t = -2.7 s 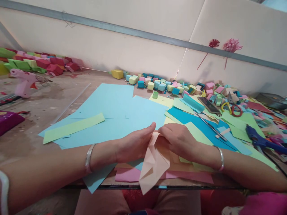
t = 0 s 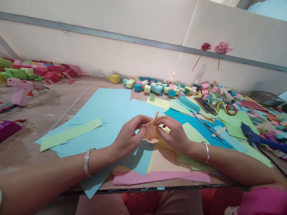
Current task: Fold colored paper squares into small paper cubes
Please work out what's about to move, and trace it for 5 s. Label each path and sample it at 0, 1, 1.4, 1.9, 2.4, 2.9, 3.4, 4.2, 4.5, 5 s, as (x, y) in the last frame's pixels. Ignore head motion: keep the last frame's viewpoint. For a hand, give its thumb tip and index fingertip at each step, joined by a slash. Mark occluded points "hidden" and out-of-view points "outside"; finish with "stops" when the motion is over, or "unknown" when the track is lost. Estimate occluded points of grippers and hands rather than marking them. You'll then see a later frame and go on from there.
peach paper box: (152, 130) (157, 129) (157, 127) (160, 129) (156, 132) (160, 134) (160, 139) (156, 145) stops
left hand: (146, 129)/(151, 123) (154, 134)/(158, 125) (154, 136)/(154, 128) (154, 138)/(158, 130) (151, 136)/(156, 132) (155, 132)/(154, 130) (156, 135)/(154, 135) (151, 139)/(153, 140) (147, 140)/(152, 142) (155, 139)/(155, 139)
right hand: (160, 128)/(157, 128) (160, 123)/(158, 121) (162, 125)/(159, 122) (158, 127)/(162, 127) (155, 130)/(155, 128) (159, 130)/(155, 129) (158, 133)/(156, 134) (152, 138)/(160, 139) (153, 141)/(158, 141) (154, 143)/(160, 142)

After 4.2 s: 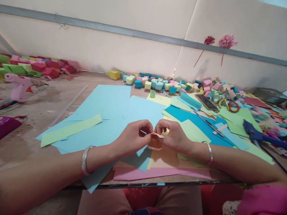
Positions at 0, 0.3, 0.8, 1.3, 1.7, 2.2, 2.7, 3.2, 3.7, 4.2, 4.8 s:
peach paper box: (156, 142) (155, 142) (156, 144) (155, 144) (155, 143) (157, 141) (157, 140) (159, 139) (161, 140) (158, 138) (157, 134)
left hand: (151, 136)/(153, 137) (147, 137)/(152, 139) (155, 136)/(155, 135) (153, 138)/(155, 130) (155, 131)/(156, 124) (158, 127)/(164, 137) (158, 129)/(161, 142) (159, 132)/(163, 141) (160, 134)/(166, 142) (158, 131)/(161, 139) (154, 129)/(160, 133)
right hand: (152, 135)/(160, 136) (153, 137)/(158, 138) (154, 140)/(160, 139) (156, 137)/(158, 136) (159, 134)/(164, 141) (163, 132)/(166, 140) (163, 130)/(167, 139) (166, 133)/(166, 137) (166, 135)/(169, 139) (164, 129)/(166, 137) (161, 127)/(158, 130)

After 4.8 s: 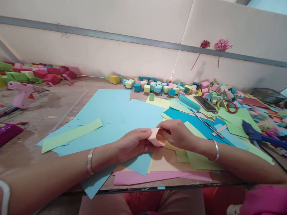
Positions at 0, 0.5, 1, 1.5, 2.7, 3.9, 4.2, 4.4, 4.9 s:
peach paper box: (157, 137) (159, 119) (154, 103) stops
teal folded paper: hidden hidden hidden hidden hidden hidden hidden (233, 118) (171, 108)
left hand: (153, 132)/(160, 136) (153, 133)/(158, 135) (156, 161)/(162, 163) (155, 153)/(164, 144) (155, 152)/(164, 143) (152, 153)/(163, 142) (153, 153)/(164, 141) (153, 154)/(164, 142) (150, 125)/(142, 97)
right hand: (160, 130)/(157, 133) (166, 118)/(164, 121) (159, 104)/(160, 106) (199, 141)/(195, 133) (195, 158)/(190, 145) (229, 142)/(224, 142) (234, 137)/(227, 138) (249, 123)/(242, 119) (197, 113)/(192, 114)

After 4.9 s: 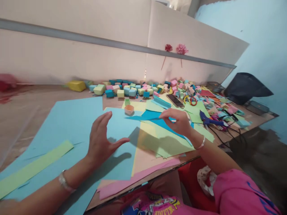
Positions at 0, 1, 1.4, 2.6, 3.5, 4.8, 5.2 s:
teal folded paper: (144, 117) (133, 135) (134, 134) (132, 131) (129, 127) (124, 130) (125, 130)
left hand: (128, 136)/(114, 113) (131, 142)/(130, 138) (128, 136)/(126, 141) (121, 128)/(116, 130) (122, 128)/(119, 128) (114, 128)/(113, 126) (115, 128)/(114, 127)
right hand: (165, 119)/(161, 120) (144, 140)/(146, 138) (144, 138)/(142, 138) (145, 128)/(142, 123) (188, 104)/(185, 105) (152, 117)/(148, 116) (152, 119)/(148, 118)

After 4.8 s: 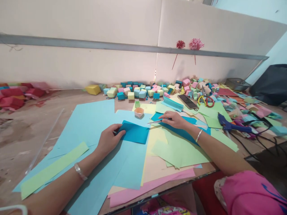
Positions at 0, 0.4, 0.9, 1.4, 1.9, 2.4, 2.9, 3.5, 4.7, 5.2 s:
thin metal cutting tool: (155, 122) (154, 123) (157, 125) (156, 129) (157, 130) (156, 131) (156, 133) (149, 142) (185, 117) (185, 117)
left hand: (125, 130)/(124, 128) (126, 131)/(125, 129) (126, 130)/(125, 129) (127, 130)/(124, 119) (138, 143)/(143, 134) (138, 143)/(143, 134) unknown
right hand: (163, 120)/(159, 119) (163, 122)/(159, 120) (163, 124)/(159, 123) (162, 126)/(158, 126) (161, 128)/(157, 129) (161, 129)/(157, 130) (160, 132)/(156, 132) (153, 142)/(150, 142) (206, 131)/(203, 128) unknown

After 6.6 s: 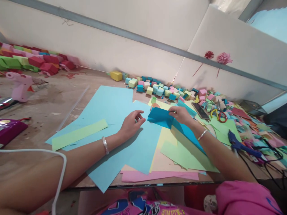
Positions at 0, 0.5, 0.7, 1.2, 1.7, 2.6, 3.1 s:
teal folded paper: (161, 118) (157, 132) (155, 132) (154, 133) (154, 130) (153, 128) (152, 134)
left hand: (144, 119)/(144, 114) (150, 128)/(150, 123) (145, 128)/(146, 128) (146, 127)/(149, 129) (146, 123)/(147, 126) (147, 129)/(146, 132) (147, 125)/(145, 126)
right hand: (169, 113)/(169, 114) (164, 128)/(166, 130) (163, 132)/(163, 130) (163, 127)/(162, 131) (165, 126)/(163, 128) (161, 132)/(165, 135) (163, 128)/(166, 131)

